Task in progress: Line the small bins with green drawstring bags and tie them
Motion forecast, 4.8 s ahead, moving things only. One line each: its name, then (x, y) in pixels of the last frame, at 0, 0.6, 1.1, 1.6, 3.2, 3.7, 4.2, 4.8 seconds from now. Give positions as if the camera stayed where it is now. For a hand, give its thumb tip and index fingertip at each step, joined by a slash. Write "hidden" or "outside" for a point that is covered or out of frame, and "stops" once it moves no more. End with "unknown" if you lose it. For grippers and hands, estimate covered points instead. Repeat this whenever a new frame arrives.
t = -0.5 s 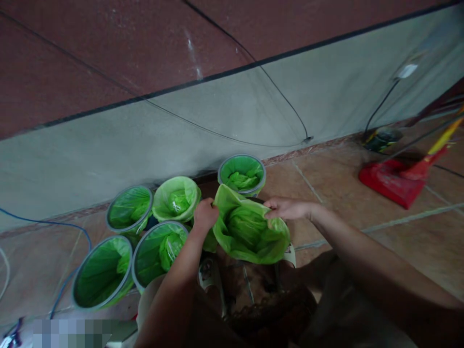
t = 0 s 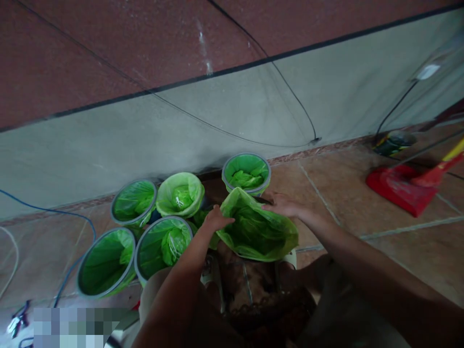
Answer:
left hand: (233, 221)/(223, 213) (224, 208)/(228, 213) unknown

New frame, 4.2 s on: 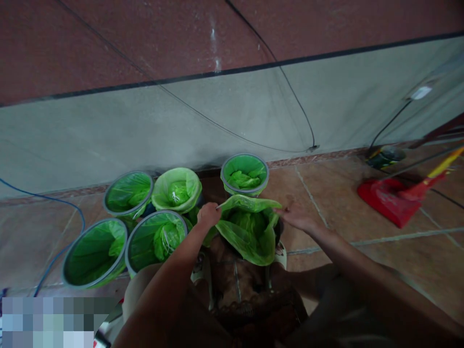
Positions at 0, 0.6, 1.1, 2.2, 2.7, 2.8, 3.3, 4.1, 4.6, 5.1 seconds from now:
left hand: (220, 208)/(219, 213) (222, 209)/(221, 214) (232, 196)/(235, 202) (254, 201)/(256, 209) (244, 202)/(245, 210) (257, 214)/(255, 220) (253, 209)/(255, 215) (246, 213)/(251, 213) (244, 202)/(245, 202) (245, 202)/(245, 203)

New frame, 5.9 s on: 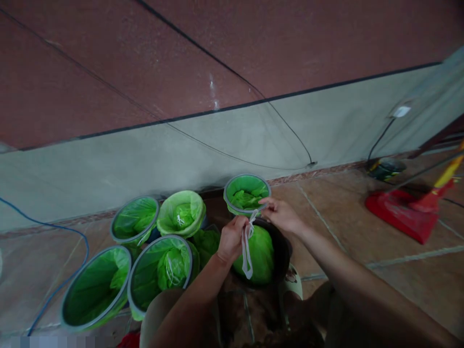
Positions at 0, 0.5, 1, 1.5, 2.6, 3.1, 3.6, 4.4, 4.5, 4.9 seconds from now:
left hand: (247, 227)/(249, 229) (247, 226)/(248, 229) (246, 225)/(247, 229) (253, 228)/(253, 232) (247, 230)/(248, 229) (241, 229)/(241, 237) (243, 217)/(239, 224) (257, 228)/(256, 224) (255, 227)/(253, 227) (253, 224)/(251, 226)
right hand: (260, 211)/(256, 207) (258, 213)/(253, 216) (265, 211)/(265, 220) (249, 219)/(250, 221) (254, 219)/(253, 222) (258, 220)/(257, 224) (249, 220)/(245, 226) (251, 220)/(247, 221) (249, 220)/(245, 220) (254, 225)/(246, 224)

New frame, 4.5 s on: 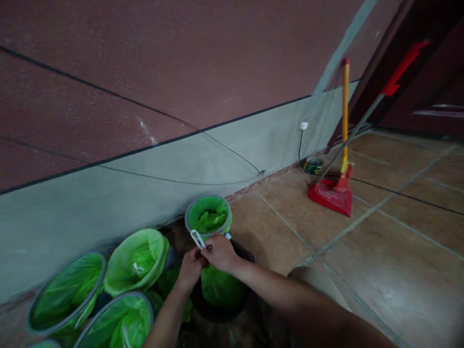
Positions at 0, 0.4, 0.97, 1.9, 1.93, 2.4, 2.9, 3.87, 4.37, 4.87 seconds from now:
green drawstring bag: (220, 286) (217, 288) (213, 289) (212, 294) (211, 294) (212, 292) (210, 292) (203, 305) (181, 249) (169, 228)
left hand: (210, 256)/(210, 256) (207, 254)/(207, 256) (204, 259)/(202, 257) (205, 254)/(204, 257) (205, 254)/(204, 257) (203, 257)/(202, 260) (195, 252)/(195, 246) (193, 266)/(195, 266) (125, 254)/(129, 254) (116, 254)/(121, 254)
right hand: (204, 250)/(202, 251) (211, 253)/(205, 254) (213, 255)/(212, 258) (209, 250)/(210, 253) (209, 250)/(211, 252) (218, 246)/(219, 250) (215, 258)/(211, 263) (205, 294)/(192, 269) (184, 225)/(191, 223) (153, 234)/(159, 226)

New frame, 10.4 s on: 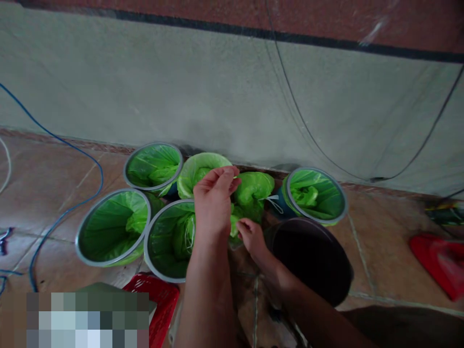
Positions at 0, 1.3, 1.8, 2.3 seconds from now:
flat green drawstring bag: (236, 225) (202, 197) (173, 205) (196, 194)
left hand: (238, 169)/(237, 173) (147, 178)/(136, 170) (125, 196)/(114, 182) (161, 175)/(161, 163)

